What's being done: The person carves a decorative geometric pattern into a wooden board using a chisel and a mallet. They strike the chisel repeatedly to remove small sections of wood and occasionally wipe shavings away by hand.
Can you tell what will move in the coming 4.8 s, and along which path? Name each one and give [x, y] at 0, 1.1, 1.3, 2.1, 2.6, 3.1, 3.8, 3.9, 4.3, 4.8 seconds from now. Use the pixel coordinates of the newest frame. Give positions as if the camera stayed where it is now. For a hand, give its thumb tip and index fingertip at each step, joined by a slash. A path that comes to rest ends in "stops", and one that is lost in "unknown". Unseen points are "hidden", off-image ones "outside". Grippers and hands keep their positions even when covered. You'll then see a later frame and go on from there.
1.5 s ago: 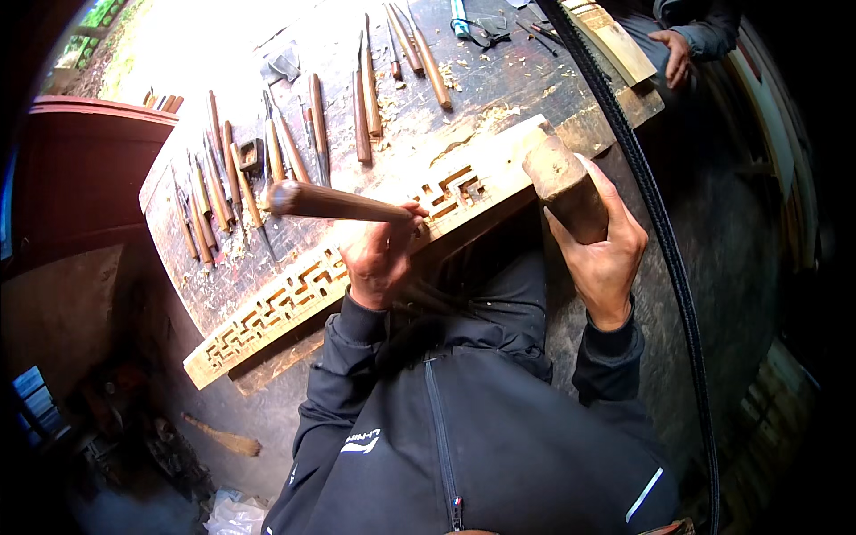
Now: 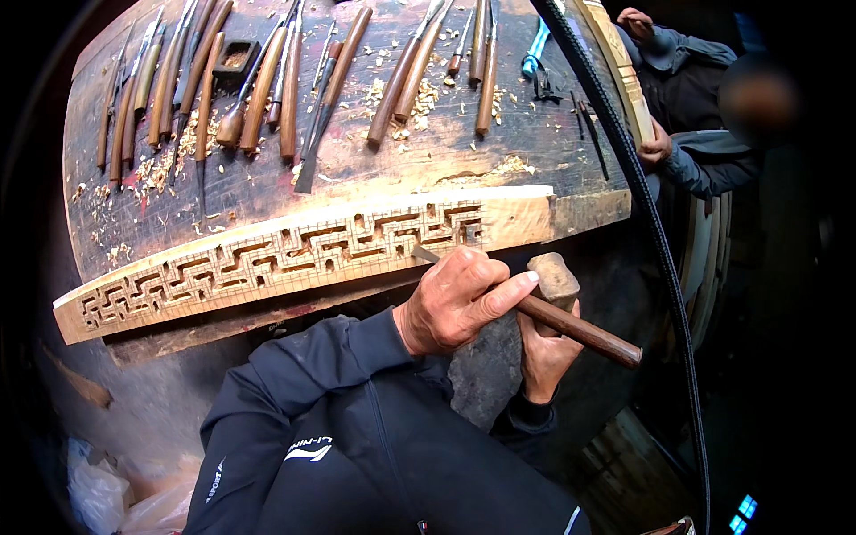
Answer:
wooden-handled chisel: [535, 309] [530, 308] [531, 306] [535, 289] [364, 165] [352, 192] [409, 185] [417, 196] [299, 166] [324, 226]
wooden mallet: [552, 288] [558, 292] [571, 298] [717, 403] [624, 259] [632, 271] [731, 276] [648, 279] [606, 251] [566, 272]
left hand: [504, 303]/[537, 274] [504, 298]/[531, 283] [506, 296]/[534, 279] [477, 277]/[506, 251] [410, 222]/[412, 213] [411, 229]/[414, 219] [405, 231]/[409, 229] [409, 230]/[413, 226] [384, 207]/[377, 199] [409, 243]/[398, 234]
right hand: [517, 298]/[545, 282] [523, 304]/[553, 283] [533, 309]/[560, 290] [649, 335]/[713, 323] [614, 279]/[707, 257] [612, 284]/[688, 265] [667, 277]/[755, 274] [650, 255]/[739, 244] [576, 255]/[642, 229] [533, 279]/[583, 250]

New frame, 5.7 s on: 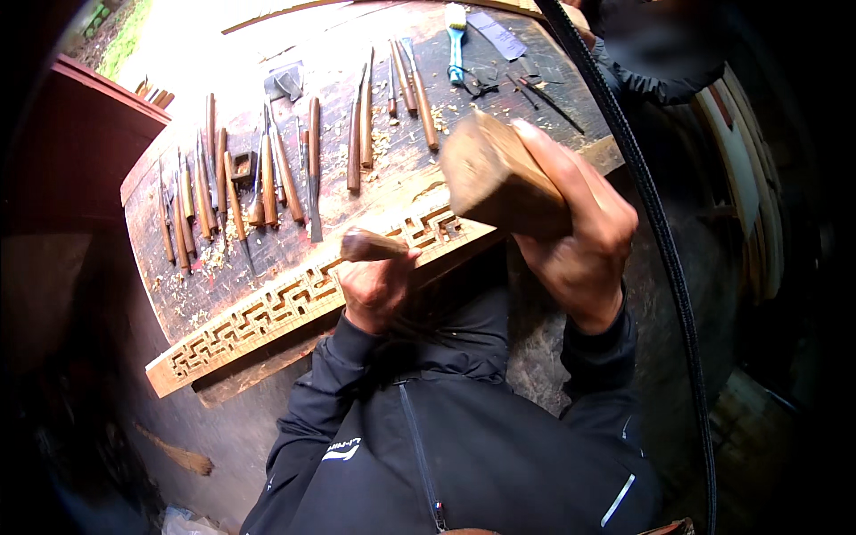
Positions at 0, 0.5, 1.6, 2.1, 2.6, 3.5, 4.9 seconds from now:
wooden-handled chisel: [379, 247] [339, 224] [371, 214] [410, 230] [450, 248] [347, 248] [402, 260]
wooden mallet: [506, 181] [467, 175] [503, 180] [470, 205] [519, 178] [556, 208] [537, 205]
left hand: [408, 257]/[402, 249] [395, 238]/[389, 235] [417, 247]/[406, 240] [426, 252]/[424, 242] [422, 249]/[422, 244] [408, 250]/[403, 246] [417, 257]/[422, 252]
right hand: [504, 197]/[526, 127] [508, 173]/[484, 108] [502, 205]/[531, 118] [513, 209]/[508, 127] [531, 187]/[546, 106] [530, 225]/[566, 168] [531, 228]/[572, 141]

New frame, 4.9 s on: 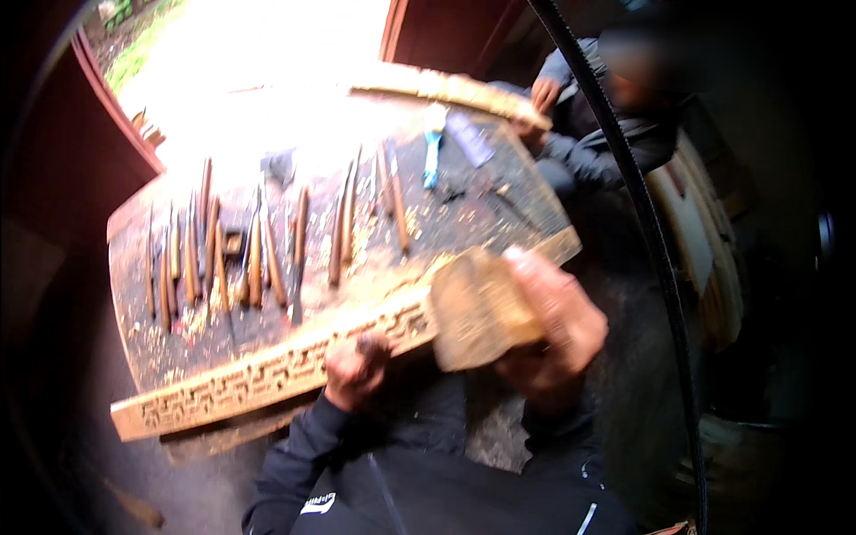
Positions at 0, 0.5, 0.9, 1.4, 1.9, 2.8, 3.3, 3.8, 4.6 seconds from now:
wooden-handled chisel: [368, 348] [349, 346] [332, 345] [312, 343] [312, 347] hidden hidden [302, 330] [320, 343]
wooden mallet: [484, 310] [450, 349] [455, 335] [491, 327] [485, 330] [462, 330] [394, 376] [425, 343] [425, 349]
left hand: [382, 345]/[386, 341] [389, 355]/[381, 344] [374, 347]/[376, 342] [369, 340]/[366, 340] [373, 340]/[368, 339] [379, 351]/[376, 352] [375, 355]/[369, 343] [373, 357]/[360, 335] [387, 360]/[380, 342]
right hand: [480, 328]/[513, 260] [459, 343]/[446, 305] [479, 334]/[470, 281] [481, 335]/[509, 294] [477, 337]/[504, 294] [464, 339]/[491, 286] [414, 354]/[395, 314] [457, 330]/[452, 286] [446, 344]/[452, 291]

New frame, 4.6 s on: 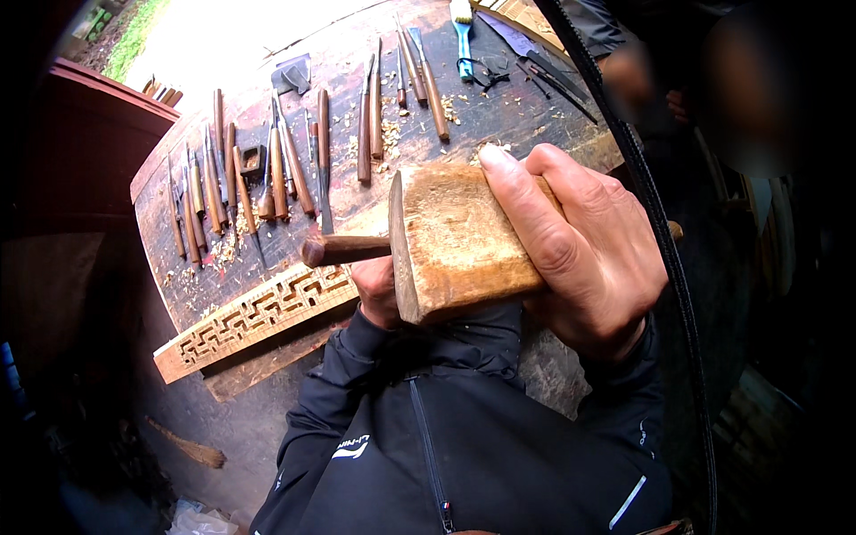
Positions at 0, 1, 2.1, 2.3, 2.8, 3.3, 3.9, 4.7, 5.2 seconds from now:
wooden-handled chisel: [358, 249] [449, 246] [337, 247] [347, 256] [370, 258] [482, 258] [207, 305] [282, 280] [322, 298]
wooden mallet: [471, 241] [514, 238] [534, 217] [539, 215] [534, 216] [618, 264] [506, 154] [486, 162] [560, 220]
left hand: [435, 264]/[427, 244] [439, 253]/[436, 237] [415, 248]/[412, 245] [423, 253]/[417, 247] [424, 263]/[421, 253] [435, 259]/[437, 243] [247, 284]/[254, 284] [349, 258]/[351, 252] [390, 267]/[385, 251]
right hand: [500, 238]/[505, 158] [547, 246]/[587, 155] [532, 230]/[549, 180] [533, 232]/[550, 176] [529, 227]/[550, 178] [557, 234]/[618, 166] [501, 172]/[512, 122] [482, 175]/[501, 134] [537, 231]/[574, 200]

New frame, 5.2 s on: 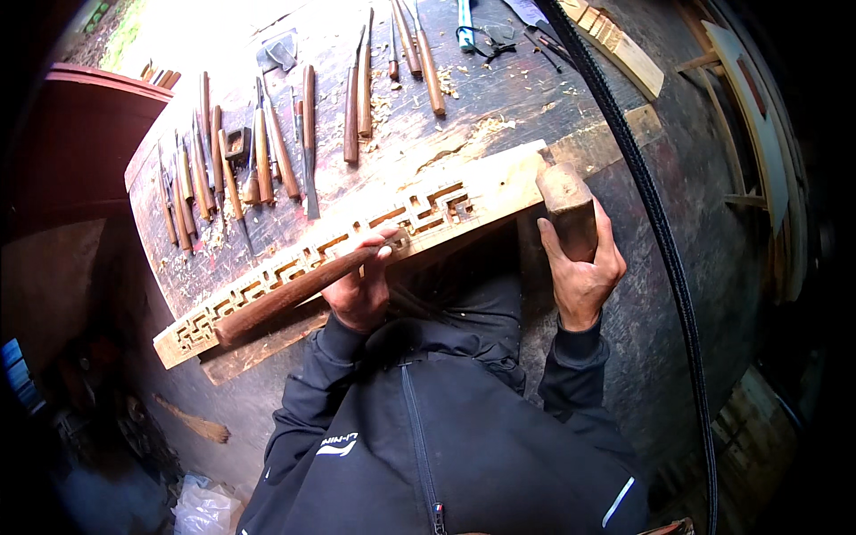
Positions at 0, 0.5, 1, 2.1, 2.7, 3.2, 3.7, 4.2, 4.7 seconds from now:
wooden-handled chisel: [308, 286] [320, 221] [341, 190] [376, 172] [389, 179] [382, 185] [310, 197] [346, 186] [361, 168]
wooden mallet: [568, 210] [564, 211] [570, 211] [562, 217] [551, 151] [458, 172] [511, 116] [515, 123] [528, 85]
left hand: [381, 253]/[375, 236] [392, 228]/[392, 221] [395, 218]/[397, 216] [398, 221]/[400, 219] [403, 223]/[402, 219] [399, 220]/[405, 217] [390, 216]/[388, 216] [425, 243]/[399, 220] [402, 219]/[398, 218]
right hand: [542, 220]/[585, 188] [538, 222]/[580, 190] [539, 223]/[583, 192] [532, 230]/[579, 195] [556, 183]/[603, 111] [509, 169]/[398, 44] [521, 169]/[485, 83] [517, 171]/[491, 89] [537, 162]/[518, 70]

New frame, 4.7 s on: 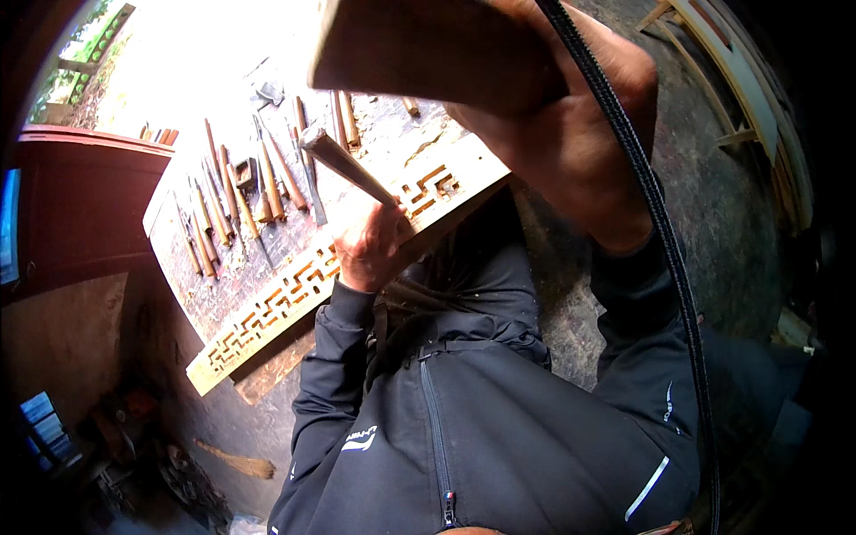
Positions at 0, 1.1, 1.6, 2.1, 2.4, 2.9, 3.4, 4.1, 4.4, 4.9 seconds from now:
wooden-handled chisel: [354, 171] [216, 281] [218, 287] [217, 281] [224, 280] [222, 281] [228, 280] [267, 266] [281, 282] [287, 287]
wooden mallet: [435, 51] [477, 119] [457, 147] [460, 147] [463, 147] [465, 148] [468, 146] [457, 141] stops
left hand: [398, 209]/[394, 208] [254, 263]/[260, 265] [242, 275]/[250, 273] [245, 271]/[256, 273] [248, 271]/[257, 272] [250, 271]/[259, 272] [262, 269]/[265, 269] [315, 253]/[305, 244] [327, 255]/[326, 249] [331, 264]/[328, 247]
right hand: [470, 108]/[414, 40] [478, 137]/[472, 86] [454, 161]/[457, 112] [462, 156]/[462, 114] [466, 156]/[464, 114] [462, 155]/[464, 115] [465, 152]/[469, 114] [463, 151]/[461, 112] stops

